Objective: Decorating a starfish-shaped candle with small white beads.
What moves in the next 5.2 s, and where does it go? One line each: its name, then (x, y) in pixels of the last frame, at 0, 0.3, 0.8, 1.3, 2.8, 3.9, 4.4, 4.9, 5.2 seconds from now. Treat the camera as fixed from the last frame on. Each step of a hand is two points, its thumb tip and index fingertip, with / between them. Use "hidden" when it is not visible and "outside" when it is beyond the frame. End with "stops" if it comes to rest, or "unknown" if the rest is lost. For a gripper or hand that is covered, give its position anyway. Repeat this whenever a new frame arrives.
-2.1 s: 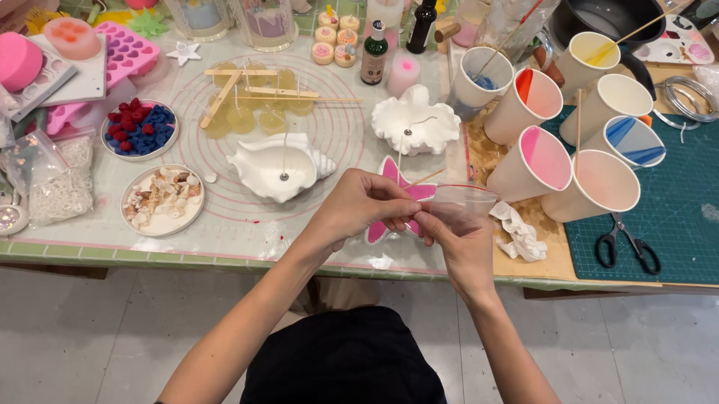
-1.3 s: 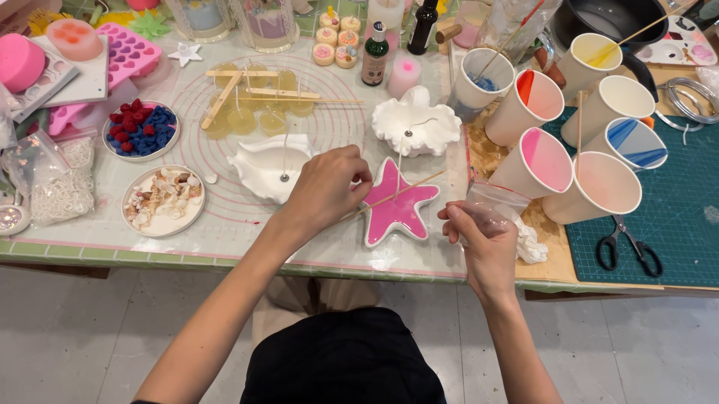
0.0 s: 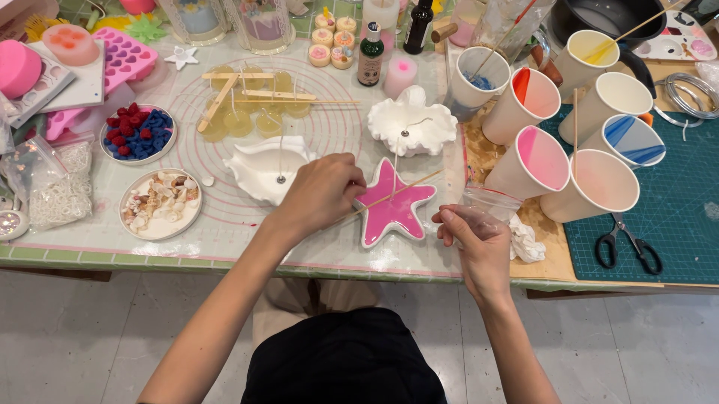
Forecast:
small clear zip bag with red seal: (488, 210) (481, 211) (457, 205) (454, 207) (467, 210) (493, 208) (496, 210) stops
left hand: (357, 190)/(358, 190) (353, 179)/(358, 179) (416, 214)/(413, 206) (403, 205)/(401, 205) (386, 205)/(387, 200) (409, 232)/(409, 230) (411, 236)/(410, 233) (414, 233)/(411, 225) (420, 214)/(412, 209)
right hand: (448, 217)/(441, 209) (442, 219)/(435, 211) (423, 215)/(412, 212) (423, 215)/(411, 212) (436, 217)/(426, 211) (457, 215)/(447, 209) (461, 214)/(451, 208) stops

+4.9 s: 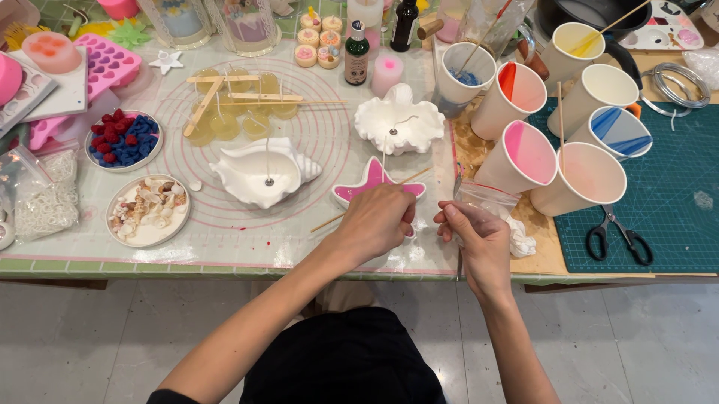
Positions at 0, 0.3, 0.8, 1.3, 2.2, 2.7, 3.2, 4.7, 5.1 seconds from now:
small clear zip bag with red seal: (485, 204) (488, 203) (456, 200) (438, 163) (420, 167) (423, 188) (453, 170) (479, 168) (484, 172)
left hand: (404, 230)/(401, 222) (409, 211)/(400, 206) (431, 183)/(439, 178) (405, 159)/(436, 162) (401, 171)/(404, 166) (410, 181)/(416, 180) (390, 134)/(393, 139) (374, 162)/(370, 161) (376, 175)/(380, 167)
right hand: (450, 210)/(440, 204) (453, 210)/(442, 203) (468, 200)/(430, 205) (426, 187)/(412, 172) (421, 188)/(414, 185) (430, 218)/(422, 206) (437, 190)/(422, 178) (436, 173)/(438, 169) (440, 177)/(443, 172)

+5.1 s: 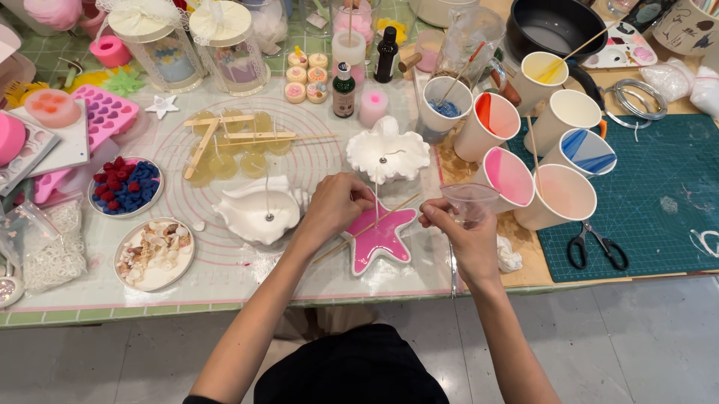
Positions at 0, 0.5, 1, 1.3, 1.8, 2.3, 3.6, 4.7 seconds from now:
small clear zip bag with red seal: (469, 203) (468, 203) (469, 203) (468, 203) (468, 203) (452, 205) (475, 209) (444, 196)
left hand: (368, 207)/(370, 199) (369, 198)/(366, 193) (368, 201)/(368, 199) (367, 201)/(367, 199) (364, 186)/(364, 184) (403, 211)/(400, 206) (390, 218)/(396, 216) (382, 202)/(383, 197)
right hand: (428, 210)/(431, 204) (428, 210)/(432, 201) (428, 212)/(432, 203) (429, 211)/(431, 203) (429, 211)/(431, 203) (414, 214)/(415, 208) (437, 214)/(435, 207) (411, 201)/(404, 197)

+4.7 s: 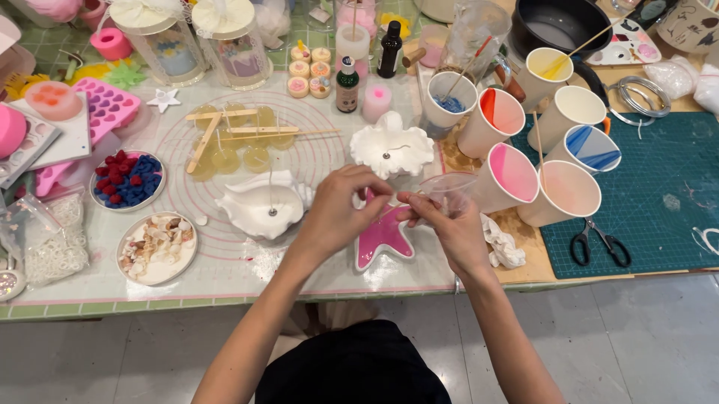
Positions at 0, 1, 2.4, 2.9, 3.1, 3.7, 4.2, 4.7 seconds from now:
small clear zip bag with red seal: (447, 194) (464, 204) (438, 207) (456, 205) (464, 203) (465, 203) (464, 203) (407, 205)
left hand: (385, 200)/(386, 195) (367, 215)/(371, 212) (398, 220)/(396, 213) (382, 224)/(378, 221) (380, 232)/(379, 225) (380, 228)/(382, 221) (381, 229)/(381, 224) (385, 207)/(385, 191)
right hand: (414, 199)/(407, 195) (429, 208)/(424, 204) (409, 216)/(404, 212) (427, 213)/(424, 211) (435, 212)/(429, 207) (435, 213)/(431, 208) (433, 212)/(438, 215) (395, 219)/(372, 225)

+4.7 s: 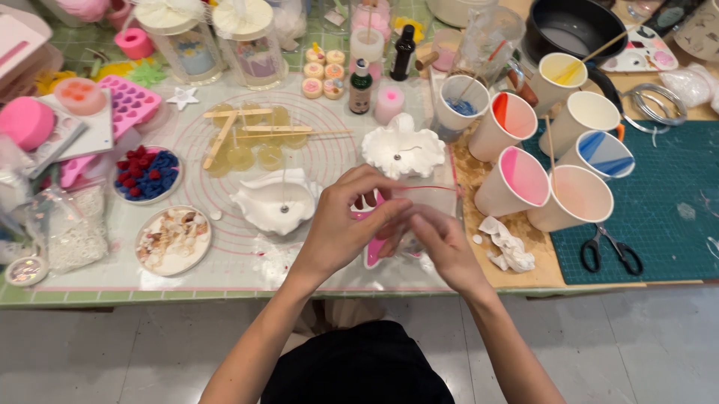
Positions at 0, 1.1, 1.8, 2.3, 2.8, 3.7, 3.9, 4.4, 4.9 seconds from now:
small clear zip bag with red seal: (422, 206) (314, 252) (80, 196) (105, 199) (113, 197) (123, 197) stops
left hand: (403, 206)/(403, 191) (278, 261)/(273, 262) (58, 174)/(53, 173) (79, 173)/(70, 173) (78, 173)/(73, 160) (35, 153)/(0, 159) (47, 156)/(18, 168) outside outside
right hand: (411, 220)/(388, 225) (316, 254)/(309, 255) (295, 267)/(282, 247) (305, 265)/(294, 246) (298, 270)/(285, 252) stops

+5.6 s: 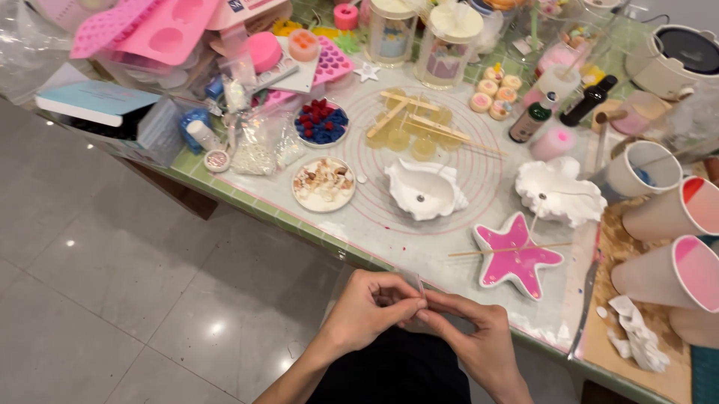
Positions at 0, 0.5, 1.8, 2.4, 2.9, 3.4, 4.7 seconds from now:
small clear bag of white beads: (416, 292) (428, 294) (454, 324) (487, 323) (567, 294) (587, 290) (609, 294)
left hand: (419, 303)/(422, 303) (435, 307)/(435, 309) (447, 343)/(438, 347) (483, 322)/(469, 316) (539, 276)/(540, 271) (540, 269)/(573, 270) (576, 292)/(584, 288)
right hand: (429, 317)/(428, 292) (443, 320)/(434, 301) (477, 331)/(474, 324) (475, 361)/(515, 279) (556, 332)/(593, 269) (608, 328)/(685, 257) (595, 318)/(614, 283)

